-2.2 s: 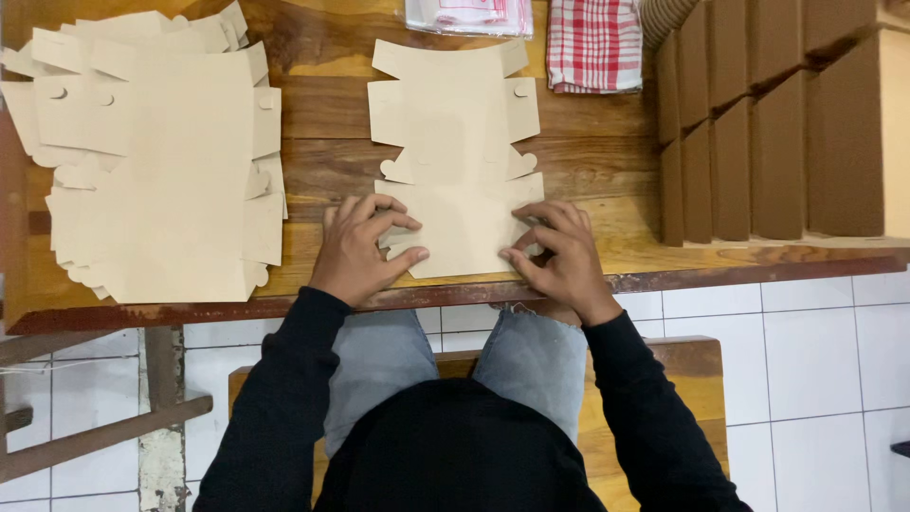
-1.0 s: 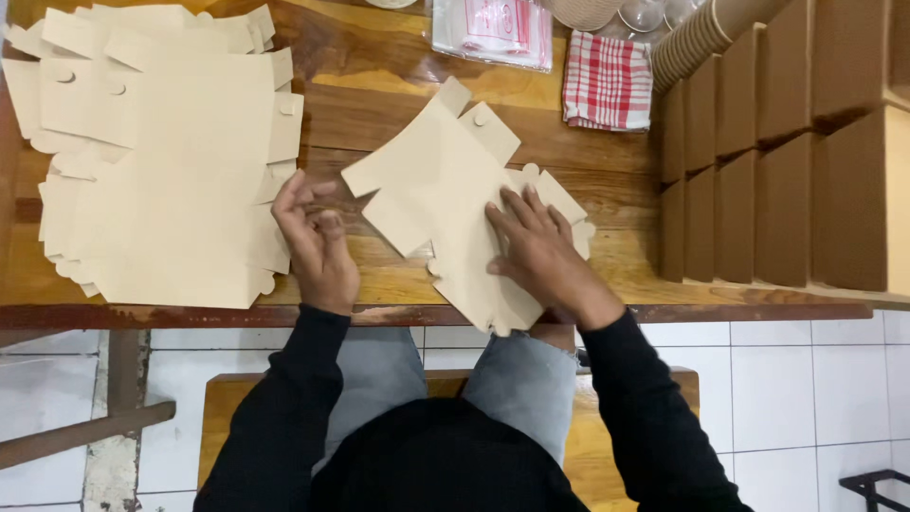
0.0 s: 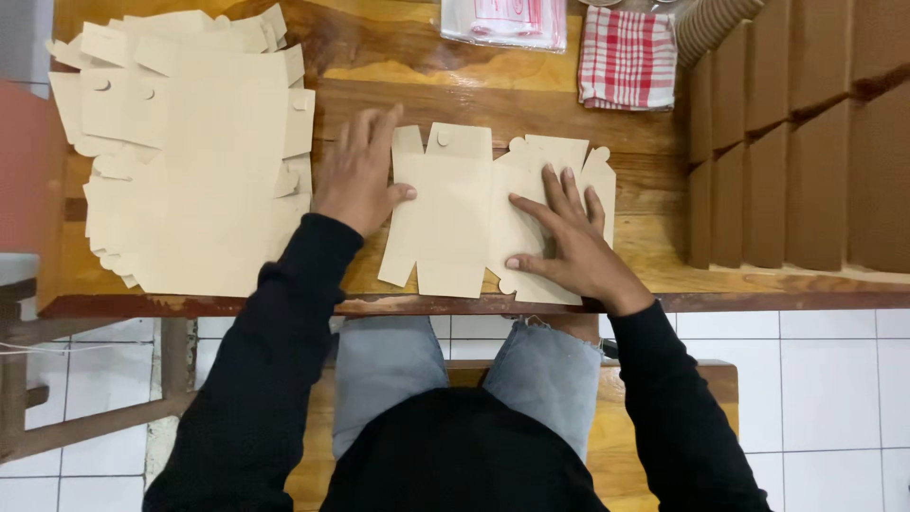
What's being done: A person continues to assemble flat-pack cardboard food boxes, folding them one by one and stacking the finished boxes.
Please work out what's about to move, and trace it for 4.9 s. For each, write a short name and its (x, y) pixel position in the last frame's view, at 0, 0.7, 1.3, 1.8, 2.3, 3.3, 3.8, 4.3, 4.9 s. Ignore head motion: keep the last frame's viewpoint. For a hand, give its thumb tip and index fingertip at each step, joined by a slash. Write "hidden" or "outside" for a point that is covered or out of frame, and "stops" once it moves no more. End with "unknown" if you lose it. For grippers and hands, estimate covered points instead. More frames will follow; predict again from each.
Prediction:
left hand: (408, 189)/(400, 110) (415, 194)/(418, 183) (406, 196)/(404, 173) (391, 156)/(358, 114) (393, 153)/(353, 121) (418, 208)/(372, 130) (419, 208)/(388, 187) (421, 211)/(431, 201) (437, 223)/(412, 184)
right hand: (504, 268)/(508, 198) (502, 268)/(509, 200) (432, 163)/(459, 178) (401, 159)/(438, 159) (410, 156)/(455, 148) (418, 156)/(447, 153) (517, 203)/(524, 191) (515, 202)/(483, 127) (473, 225)/(465, 165)

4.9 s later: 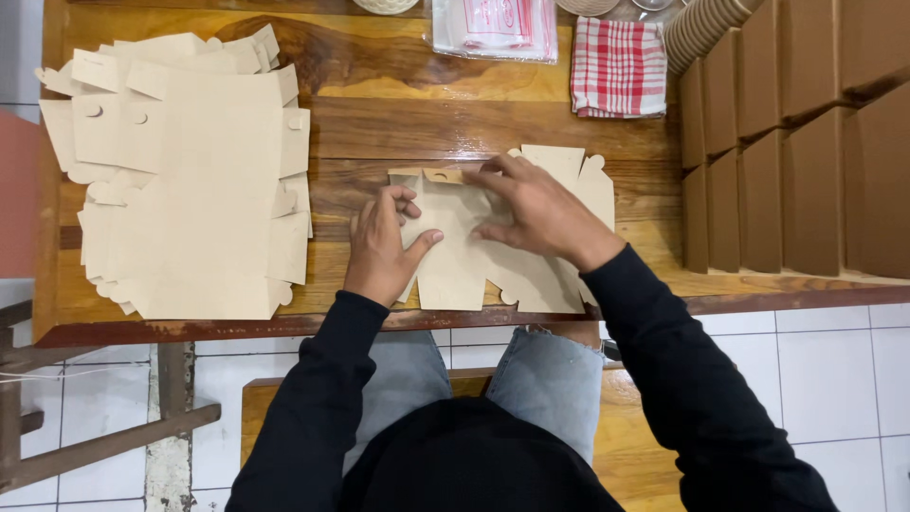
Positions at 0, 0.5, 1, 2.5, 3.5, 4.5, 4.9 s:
left hand: (437, 238)/(410, 200) (448, 177)/(398, 125) (438, 169)/(343, 107) (440, 157)/(338, 115) (500, 258)/(498, 186) (498, 172)/(481, 157) (500, 172)/(477, 158)
right hand: (474, 239)/(463, 180) (458, 183)/(472, 191) (455, 172)/(480, 169) (535, 213)/(548, 200) (534, 221)/(518, 202) (510, 182)/(536, 178) (520, 184)/(547, 178)

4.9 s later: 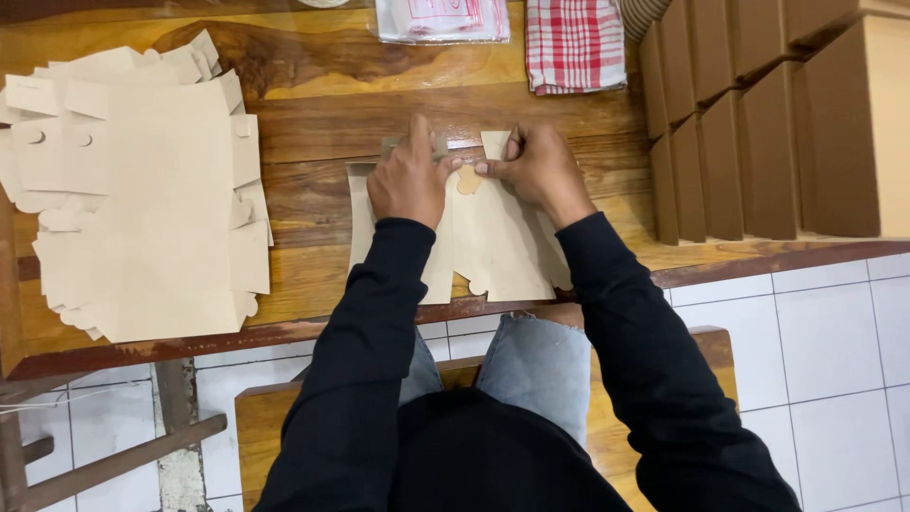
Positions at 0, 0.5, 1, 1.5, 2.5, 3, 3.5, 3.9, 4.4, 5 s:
flat cardboard food box blank: (462, 228) (463, 224) (463, 224) (448, 226) (451, 228) (455, 231) (455, 231) (456, 229) (449, 228) (442, 227)
left hand: (460, 160)/(433, 149) (474, 232)/(461, 214) (475, 232)/(474, 215) (460, 234)/(465, 212) (495, 167)/(429, 89) (498, 166)/(397, 86) (492, 164)/(396, 92) (491, 165)/(406, 88) (479, 221)/(450, 197) (491, 271)/(479, 219)
right hand: (483, 171)/(510, 163) (491, 163)/(513, 163) (531, 215)/(532, 201) (521, 209)/(516, 157) (516, 218)/(495, 191) (500, 165)/(535, 168) (514, 165)/(555, 164) (518, 173)/(554, 171) (546, 216)/(556, 201) (543, 218)/(552, 191)

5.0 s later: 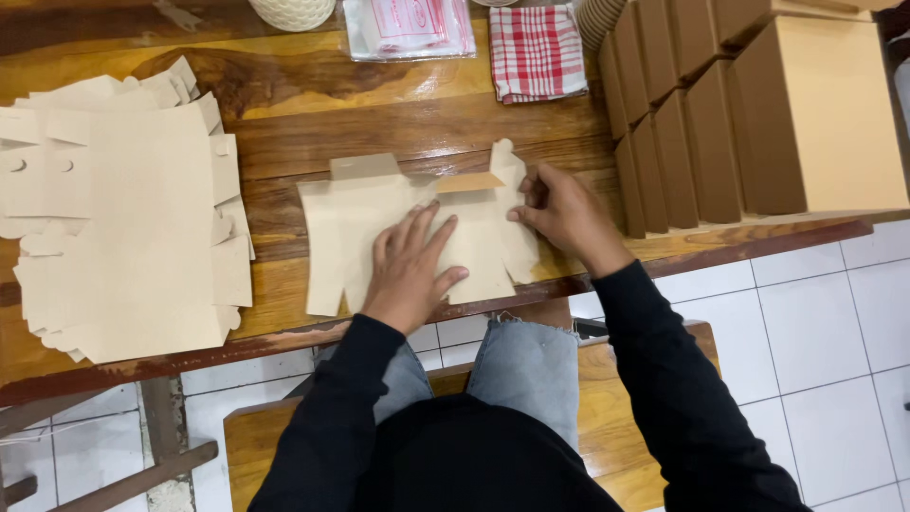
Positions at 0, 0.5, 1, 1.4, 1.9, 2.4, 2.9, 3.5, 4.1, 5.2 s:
left hand: (468, 271)/(454, 223) (458, 271)/(444, 222) (479, 225)/(487, 176) (480, 212)/(487, 181) (497, 168)/(471, 174) (487, 169)/(463, 174) (465, 203)/(461, 182) (467, 207)/(461, 148) (439, 212)/(430, 198) (419, 261)/(409, 225)
right hand: (516, 219)/(523, 192) (496, 223)/(502, 150) (507, 220)/(506, 185) (504, 165)/(517, 168) (500, 168)/(522, 166) (509, 165)/(530, 163) (522, 183)/(530, 163) (518, 180)/(527, 164) (503, 178)/(521, 165) (439, 239)/(463, 212)

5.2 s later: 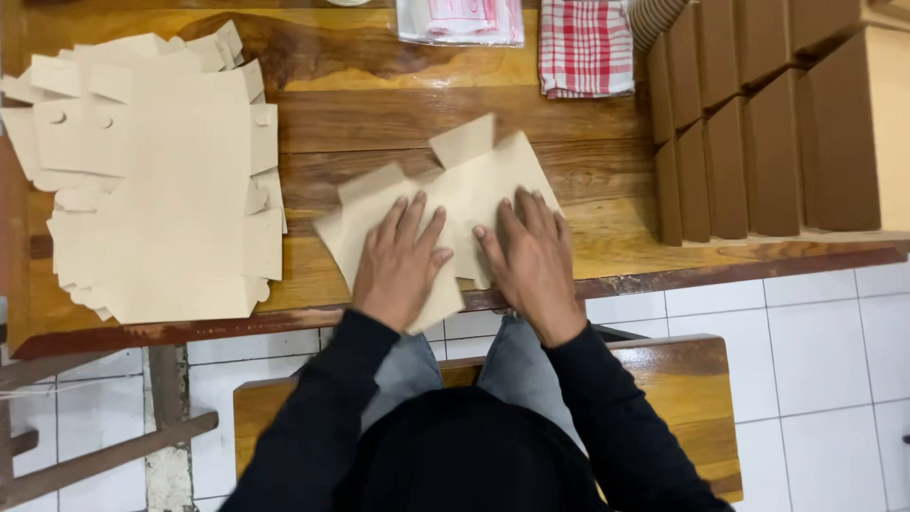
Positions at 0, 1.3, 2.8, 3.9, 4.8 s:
flat cardboard food box blank: (441, 220) (489, 215) (482, 221) (486, 213) (492, 212)
left hand: (451, 250)/(443, 213) (406, 204)/(387, 149) (394, 168)/(357, 154) (386, 160)/(358, 149) (437, 226)/(429, 207)
right hand: (475, 229)/(499, 205) (471, 257)/(429, 215) (403, 169)/(426, 163) (433, 182)/(442, 159) (480, 210)/(466, 142)

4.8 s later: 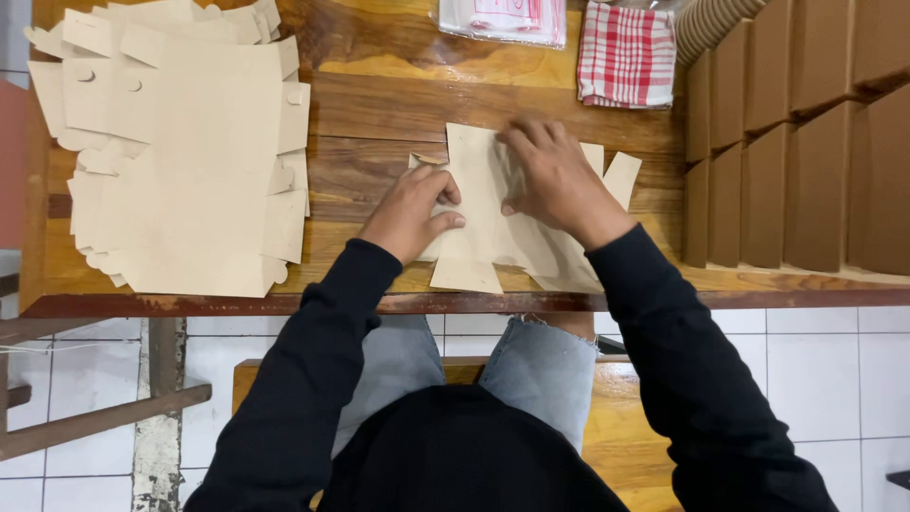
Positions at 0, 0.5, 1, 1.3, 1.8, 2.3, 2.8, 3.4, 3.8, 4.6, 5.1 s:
left hand: (460, 223)/(454, 204) (460, 222)/(433, 180) (460, 171)/(431, 147) (459, 167)/(361, 84) (461, 163)/(354, 91) (460, 162)/(359, 93) (459, 155)/(359, 91) (500, 228)/(504, 204) (500, 219)/(517, 187) (533, 165)/(499, 73) (529, 164)/(504, 82)
right hand: (506, 212)/(499, 142) (510, 219)/(481, 157) (498, 214)/(485, 206) (475, 187)/(490, 197) (471, 166)/(507, 164) (493, 170)/(534, 168) (547, 207)/(549, 173) (544, 209)/(536, 188) (555, 180)/(541, 165) (528, 161)/(558, 167) (528, 163)/(559, 168)

